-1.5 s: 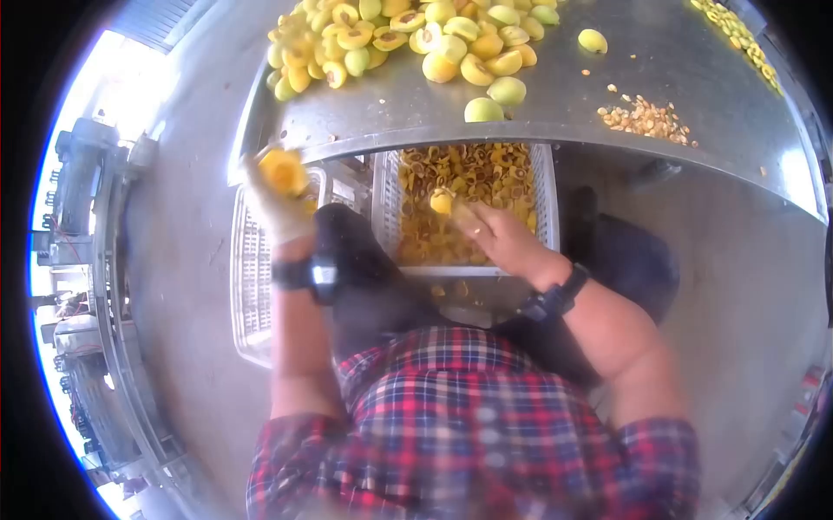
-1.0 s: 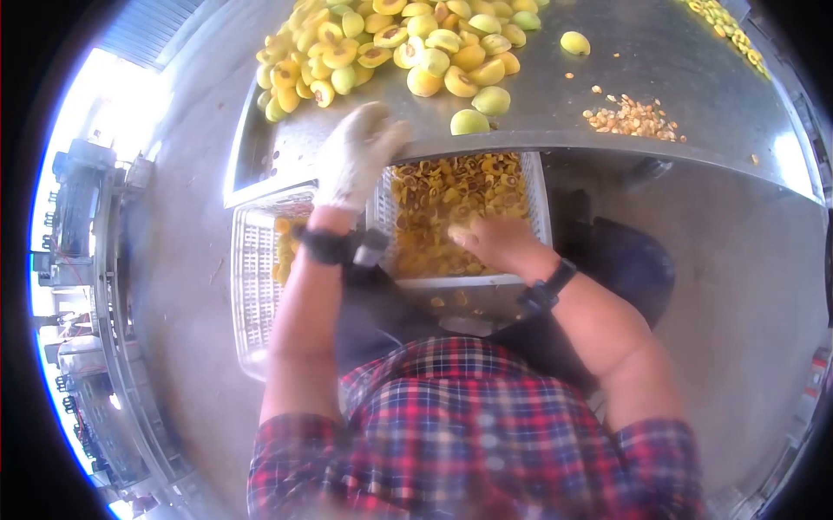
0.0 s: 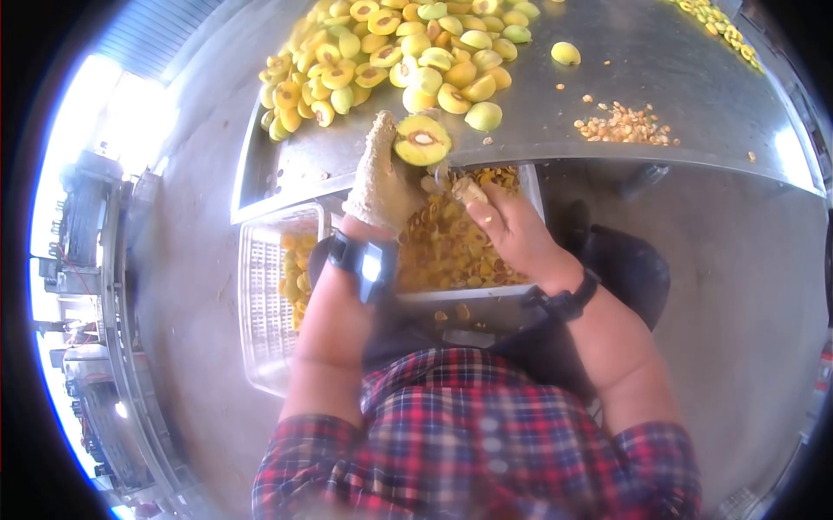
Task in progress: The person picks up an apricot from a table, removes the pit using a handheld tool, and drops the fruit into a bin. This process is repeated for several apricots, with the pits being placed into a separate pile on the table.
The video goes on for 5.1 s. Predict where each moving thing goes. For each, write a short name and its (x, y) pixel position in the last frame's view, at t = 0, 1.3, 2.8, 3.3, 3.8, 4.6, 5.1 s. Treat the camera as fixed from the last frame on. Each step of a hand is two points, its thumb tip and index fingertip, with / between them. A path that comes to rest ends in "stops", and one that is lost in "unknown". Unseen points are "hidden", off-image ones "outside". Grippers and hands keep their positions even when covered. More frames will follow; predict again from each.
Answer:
wooden-handled pitting tool: (462, 190) (460, 195) (465, 221) (441, 234) (455, 229) (455, 215) (460, 213)
greenish apricot half: (422, 140) (441, 170) (461, 182) (395, 162) hidden hidden hidden
yellow apricot half: (419, 99) (419, 99) (419, 99) (419, 99) (419, 99) (432, 99) (474, 138)
left hand: (383, 122)/(430, 116) (415, 155)/(429, 149) (449, 148)/(464, 159) (372, 142)/(409, 146) (247, 221)/(240, 221) (406, 99)/(403, 97) (485, 133)/(454, 113)
right hand: (466, 211)/(474, 206) (462, 203)/(460, 216) (476, 201)/(467, 249) (452, 229)/(449, 257) (451, 232)/(476, 240) (450, 225)/(465, 227) (464, 220)/(478, 221)

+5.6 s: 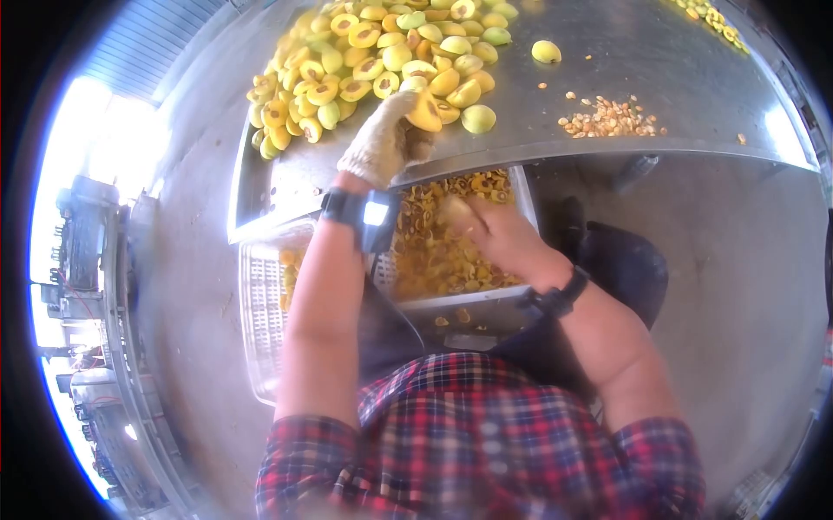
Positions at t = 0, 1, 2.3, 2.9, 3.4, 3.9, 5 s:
wooden-handled pitting tool: (457, 211) (447, 216) (443, 237) (436, 238) (437, 237) (437, 238) (449, 255)
yellow apricot half: (424, 112) (418, 211) (415, 233) (410, 221) (417, 211) (419, 222) (431, 226)
left hand: (412, 96)/(428, 101) (388, 176)/(430, 196) (400, 190)/(423, 193) (379, 186)/(403, 188) (392, 181)/(418, 187) (415, 180)/(435, 201) (436, 188)/(447, 203)
right hand: (456, 223)/(466, 226) (451, 228)/(465, 227) (445, 244)/(454, 253) (433, 235)/(446, 261) (432, 232)/(445, 268) (440, 241)/(448, 271) (448, 238)/(453, 273)

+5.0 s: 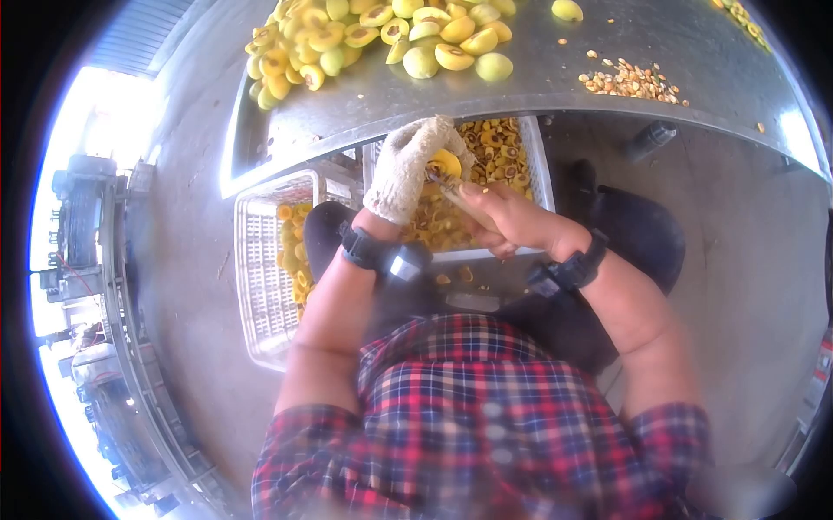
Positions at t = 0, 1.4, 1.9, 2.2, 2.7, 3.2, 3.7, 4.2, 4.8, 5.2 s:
wooden-handled pitting tool: (461, 201) (462, 160) (464, 169) (460, 179) (465, 206) (454, 194) (451, 199) (475, 167) (480, 142) (463, 151)
yellow apricot half: (444, 165) (435, 144) (439, 145) (440, 155) (447, 164) (308, 166) hidden hidden hidden hidden
yellow-green apricot half: (420, 62) (420, 62) (420, 62) (420, 62) (420, 62) (420, 62) (420, 62) (416, 76) (409, 97) (416, 134)
left hand: (451, 126)/(461, 145) (401, 105)/(434, 114) (412, 111)/(435, 118) (421, 113)/(444, 130) (448, 126)/(464, 138) (261, 150)/(304, 137) (288, 142)/(274, 137) (442, 70)/(425, 54) (379, 67)/(396, 57) (369, 92)/(417, 90)
right hand: (461, 182)/(464, 222) (469, 169)/(468, 175) (463, 175)/(474, 179) (460, 177)/(471, 204) (460, 182)/(469, 231) (447, 199)/(467, 214) (452, 207)/(481, 211) (468, 173)/(487, 180) (477, 158)/(482, 153) (468, 165)/(474, 158)

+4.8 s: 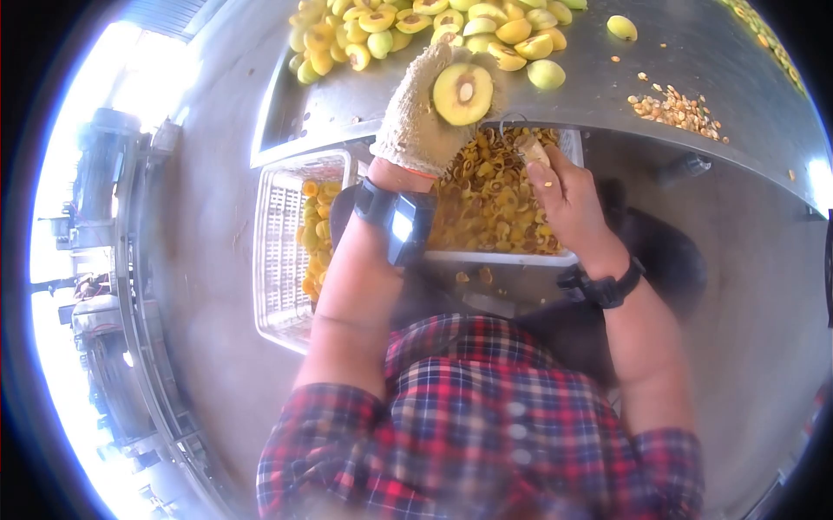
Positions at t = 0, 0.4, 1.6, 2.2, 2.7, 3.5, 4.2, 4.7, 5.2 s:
wooden-handled pitting tool: (531, 151) (514, 158) (502, 186) (504, 191) (497, 193) (506, 176) (513, 145) (508, 152) (509, 163)
yellow-green apricot half: (463, 94) (468, 133) (483, 145) (491, 141) (272, 178) hidden hidden hidden hidden
yellow apricot half: (449, 42) (449, 42) (449, 42) (449, 42) (449, 42) (454, 47) (482, 123) (490, 133) (495, 135)
left hand: (439, 59)/(456, 51) (427, 83)/(476, 89) (455, 100)/(490, 118) (465, 97)/(493, 107) (250, 160)/(271, 157) (463, 43)/(436, 35) (457, 89)/(487, 89) (463, 90)/(495, 104) (474, 100)/(495, 111)
right hand: (528, 167)/(530, 162) (519, 174)/(523, 166) (511, 173)/(508, 210) (515, 166)/(505, 219) (496, 202)/(514, 205) (504, 183)/(515, 186) (518, 154)/(516, 154) (513, 159)/(510, 174) (513, 168)/(509, 196)

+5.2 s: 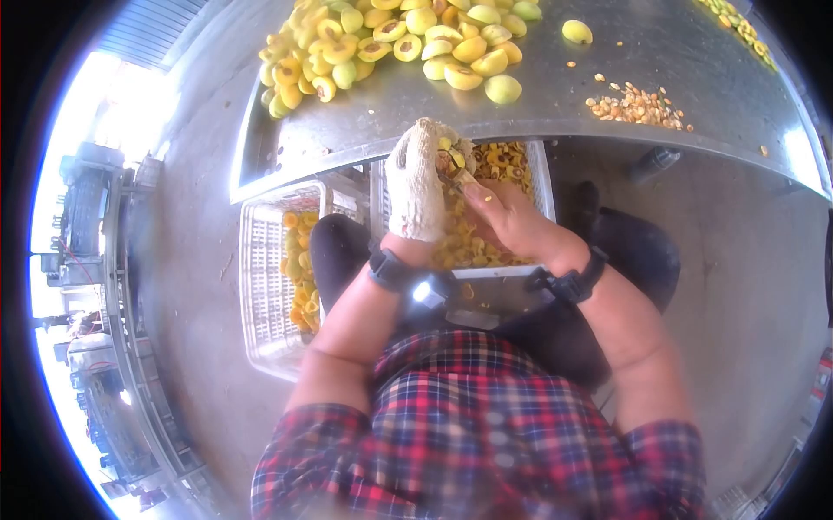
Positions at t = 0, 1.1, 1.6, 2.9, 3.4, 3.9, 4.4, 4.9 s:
wooden-handled pitting tool: (466, 182) (465, 210) (465, 212) (470, 245) (451, 206) (456, 184) (454, 199) (463, 188)
left hand: (426, 126)/(448, 134) (438, 135)/(461, 144) (432, 136)/(453, 140) (255, 215)/(243, 219) outside outside (414, 22)/(410, 19) (365, 18)/(360, 11)
right hand: (469, 186)/(470, 213) (469, 188)/(468, 236) (471, 189)/(469, 238) (467, 244)/(490, 253) (452, 211)/(478, 214) (460, 185)/(478, 197) (457, 207)/(478, 207) (461, 198)/(474, 197)

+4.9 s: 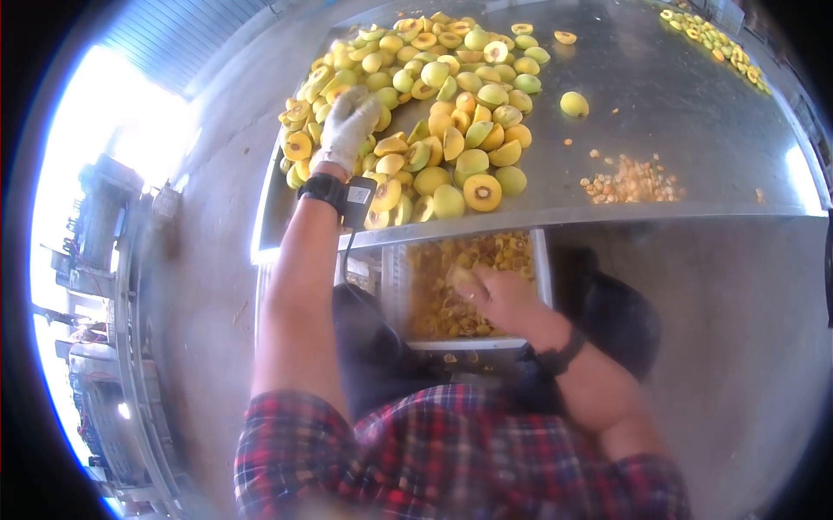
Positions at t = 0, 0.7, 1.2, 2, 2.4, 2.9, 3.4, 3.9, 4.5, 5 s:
wooden-handled pitting tool: (462, 278) (469, 260) (467, 266) (458, 285) (457, 273) (454, 300) (461, 310) (449, 314) (457, 292) (472, 249)
pale green apricot half: hidden (442, 240) (445, 249) (439, 265) (439, 258) (440, 269) (448, 273) (375, 238) hidden hidden
left hand: (375, 107)/(370, 95) (411, 215)/(444, 210) (420, 230)/(441, 218) (424, 231)/(445, 229) (406, 234)/(430, 224) (424, 242)/(445, 238) (436, 242)/(458, 244) (335, 227)/(377, 221) (347, 213)/(325, 206) (393, 197)/(366, 192)
right hand: (460, 290)/(472, 285) (472, 274)/(475, 265) (470, 276)/(472, 276) (460, 288)/(467, 308) (459, 282)/(462, 293) (455, 292)/(463, 321) (466, 286)/(465, 331) (448, 315)/(453, 323) (455, 298)/(478, 305) (468, 262)/(487, 260)

